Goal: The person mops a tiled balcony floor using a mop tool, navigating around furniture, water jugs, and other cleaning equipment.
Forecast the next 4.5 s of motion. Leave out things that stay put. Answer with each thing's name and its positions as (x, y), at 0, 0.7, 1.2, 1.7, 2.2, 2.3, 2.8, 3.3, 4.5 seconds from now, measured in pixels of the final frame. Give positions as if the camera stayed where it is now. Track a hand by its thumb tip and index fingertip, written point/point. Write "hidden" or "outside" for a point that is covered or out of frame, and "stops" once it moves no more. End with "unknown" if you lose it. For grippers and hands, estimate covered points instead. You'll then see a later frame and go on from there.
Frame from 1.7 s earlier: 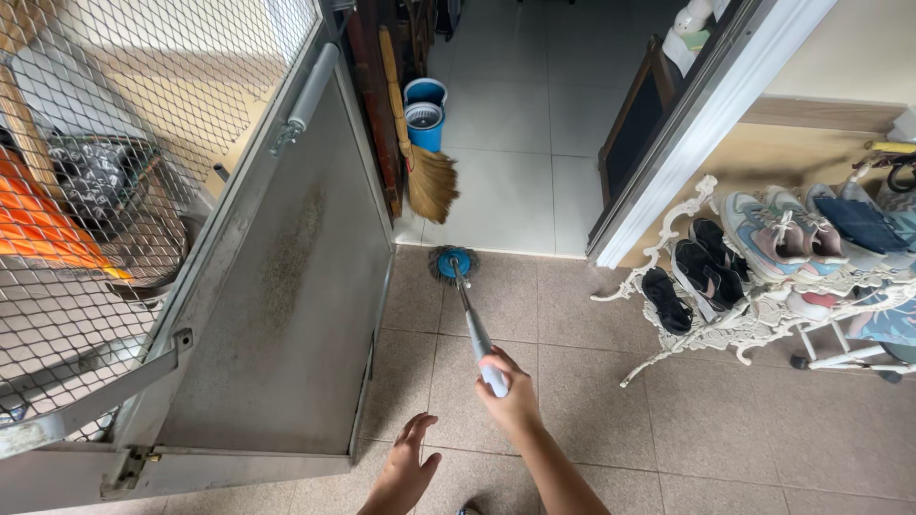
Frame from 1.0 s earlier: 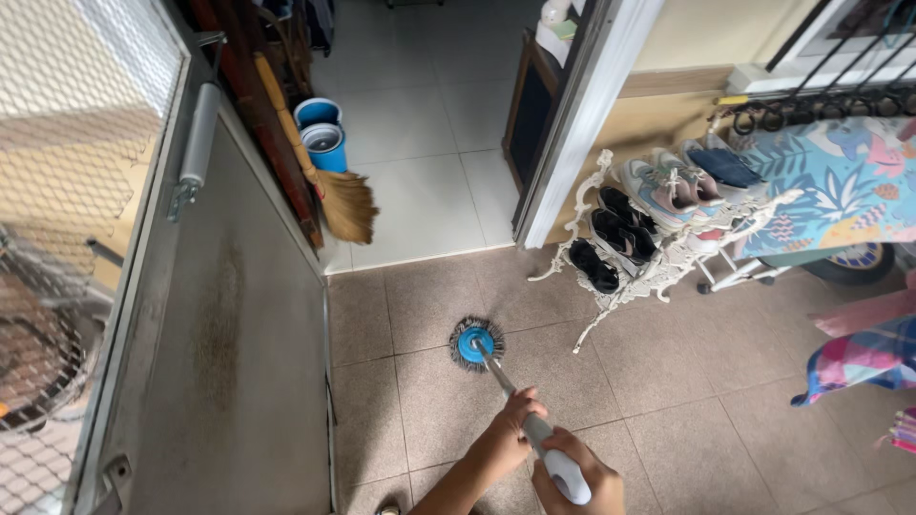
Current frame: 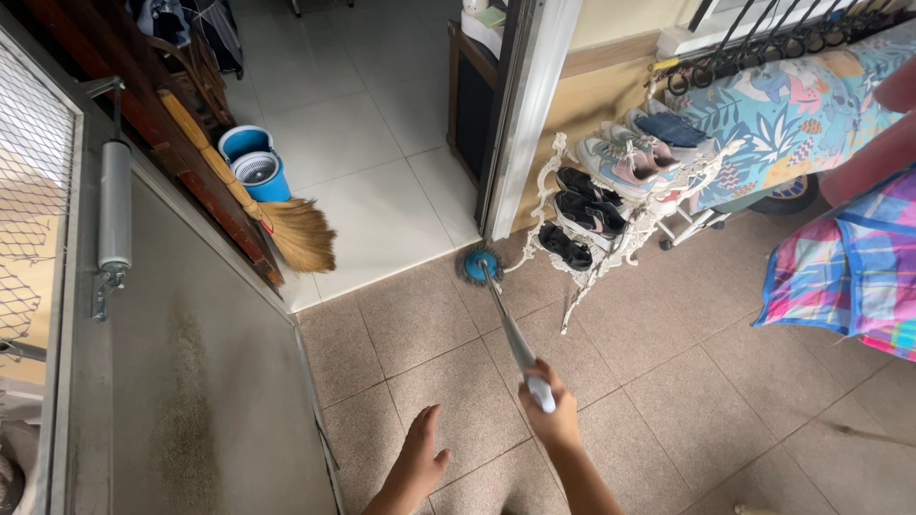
spin mop with blue head and grey handle: (510, 326) (541, 449) (560, 401) outside outside outside outside outside outside
left hand: (450, 448)/(436, 401) (515, 497)/(510, 443) outside/(482, 470) outside outside outside outside outside outside
right hand: (522, 393)/(529, 367) outside (564, 477)/(573, 455) outside outside outside outside outside outside

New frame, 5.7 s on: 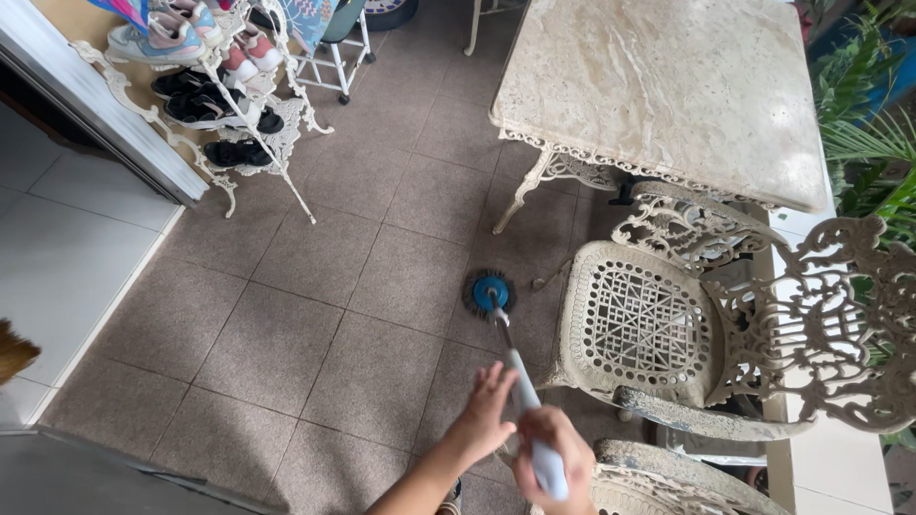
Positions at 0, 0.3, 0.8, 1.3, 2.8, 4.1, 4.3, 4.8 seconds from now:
spin mop with blue head and grey handle: (515, 360) (511, 310) (523, 323) (512, 410) outside outside outside outside
left hand: (513, 428)/(519, 381) (439, 429)/(429, 377) (417, 436)/(403, 387) (402, 470)/(392, 419) outside outside outside outside
right hand: (526, 444)/(530, 427) (512, 356)/(518, 338) (528, 382)/(535, 364) (530, 483)/(542, 455) outside outside outside outside

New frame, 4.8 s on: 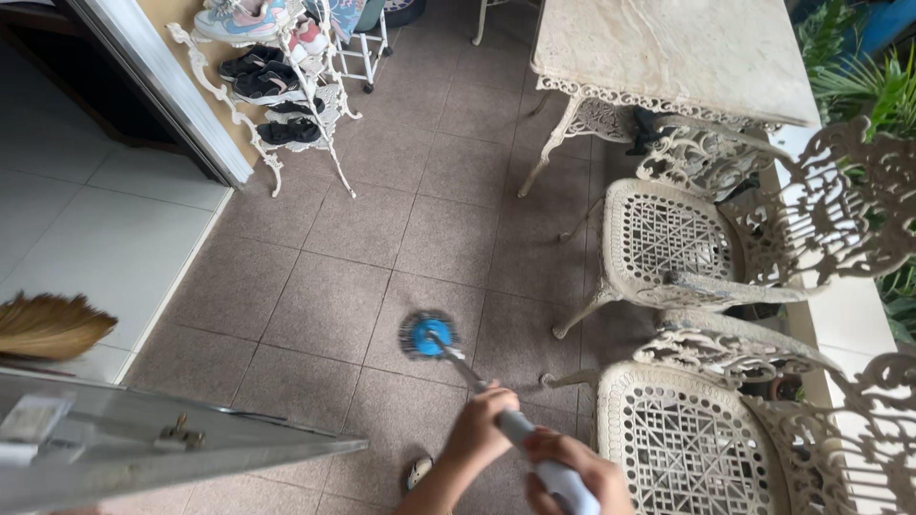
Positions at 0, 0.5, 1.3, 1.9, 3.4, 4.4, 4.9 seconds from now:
spin mop with blue head and grey handle: (485, 392) (530, 303) (552, 172) (533, 183) (239, 171) (216, 242) (337, 219)
left hand: (518, 416)/(514, 418) (490, 372)/(485, 336) (508, 270)/(495, 251) (505, 256)/(492, 243) (337, 303)/(295, 301) (396, 304)/(365, 320) (391, 250)/(351, 277)
right hand: (535, 477)/(532, 451) (546, 375)/(552, 353) (573, 208)/(572, 193) (565, 227)/(559, 207) (279, 189)/(275, 178) (274, 245)/(261, 240) (396, 206)/(379, 206)

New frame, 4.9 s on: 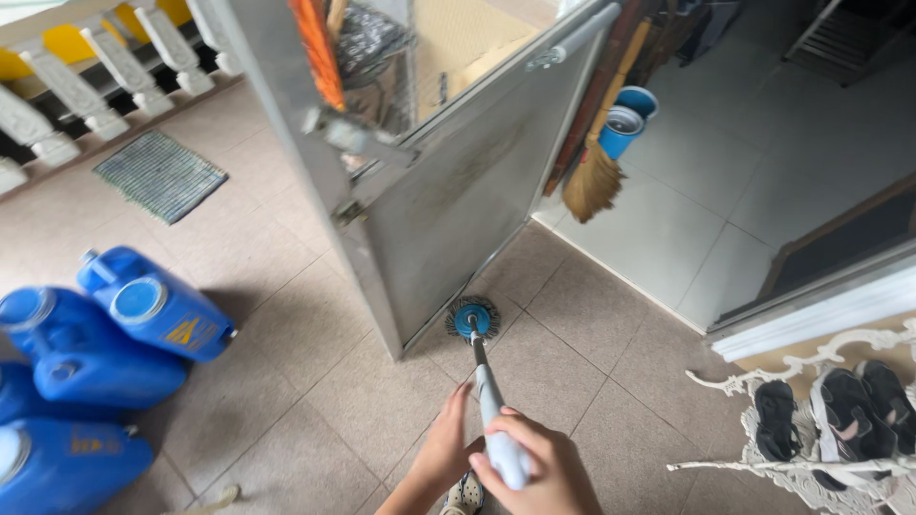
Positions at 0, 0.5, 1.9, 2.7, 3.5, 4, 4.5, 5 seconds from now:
spin mop with blue head and grey handle: (485, 379) outside outside outside (254, 310) (246, 303) (145, 204) (140, 217)
left hand: (482, 446)/(466, 386) outside outside outside (285, 396)/(256, 355) (264, 350)/(241, 324) (209, 325)/(191, 300) (153, 288)/(138, 268)
right hand: (475, 458)/(486, 437) outside outside outside (281, 364)/(283, 352) (289, 359)/(291, 347) (173, 242)/(180, 236) (181, 265)/(182, 257)

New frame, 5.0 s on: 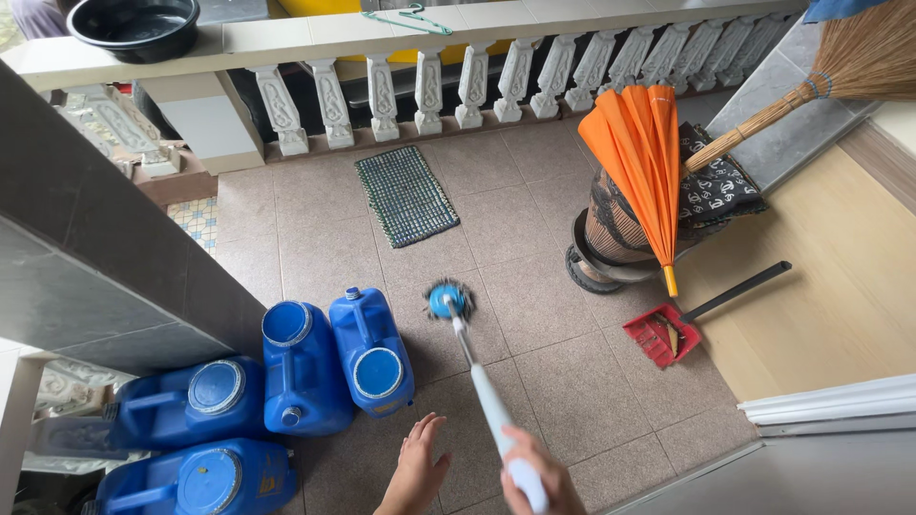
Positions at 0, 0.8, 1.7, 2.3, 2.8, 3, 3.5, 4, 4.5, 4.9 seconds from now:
spin mop with blue head and grey handle: (479, 376) (557, 406) (595, 470) outside outside (632, 408) (608, 425) (638, 420) (682, 477) (757, 444)
left hand: (449, 457)/(441, 418) (592, 480)/(613, 450) (539, 484)/(543, 417) outside outside (489, 498)/(506, 452) (539, 441)/(553, 404) (574, 471)/(603, 422) outside/(674, 496) (544, 449)/(579, 409)
right hand: (505, 472)/(511, 465) (570, 507)/(581, 498) outside outside outside (597, 470)/(611, 454) (572, 496)/(589, 487) (597, 486)/(613, 484) outside (699, 472)/(716, 469)

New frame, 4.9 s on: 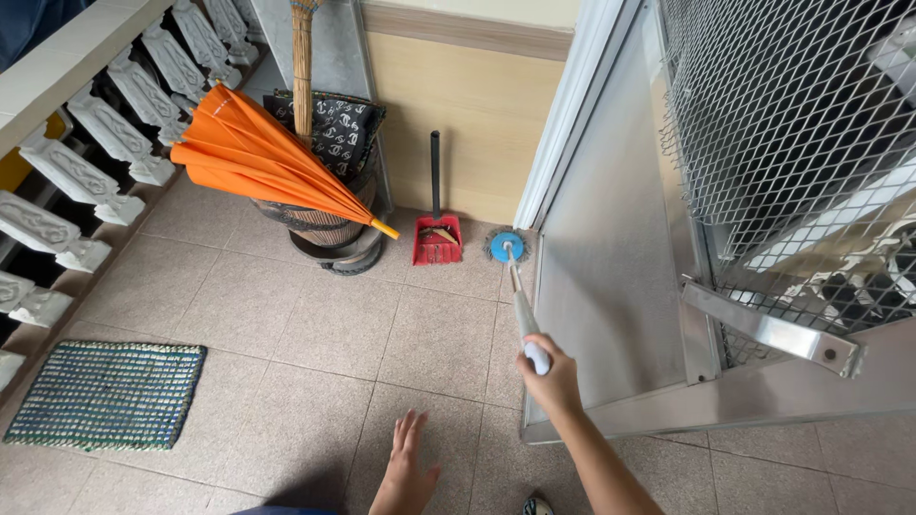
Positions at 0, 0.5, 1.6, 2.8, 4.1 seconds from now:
spin mop with blue head and grey handle: (521, 300) (514, 287) (530, 395) outside (771, 388)
left hand: (440, 467)/(427, 408) (451, 464)/(437, 411) (494, 486)/(486, 430) outside (720, 415)/(704, 369)
right hand: (517, 358)/(522, 343) (516, 344)/(518, 329) (544, 483)/(548, 458) outside (781, 471)/(770, 450)

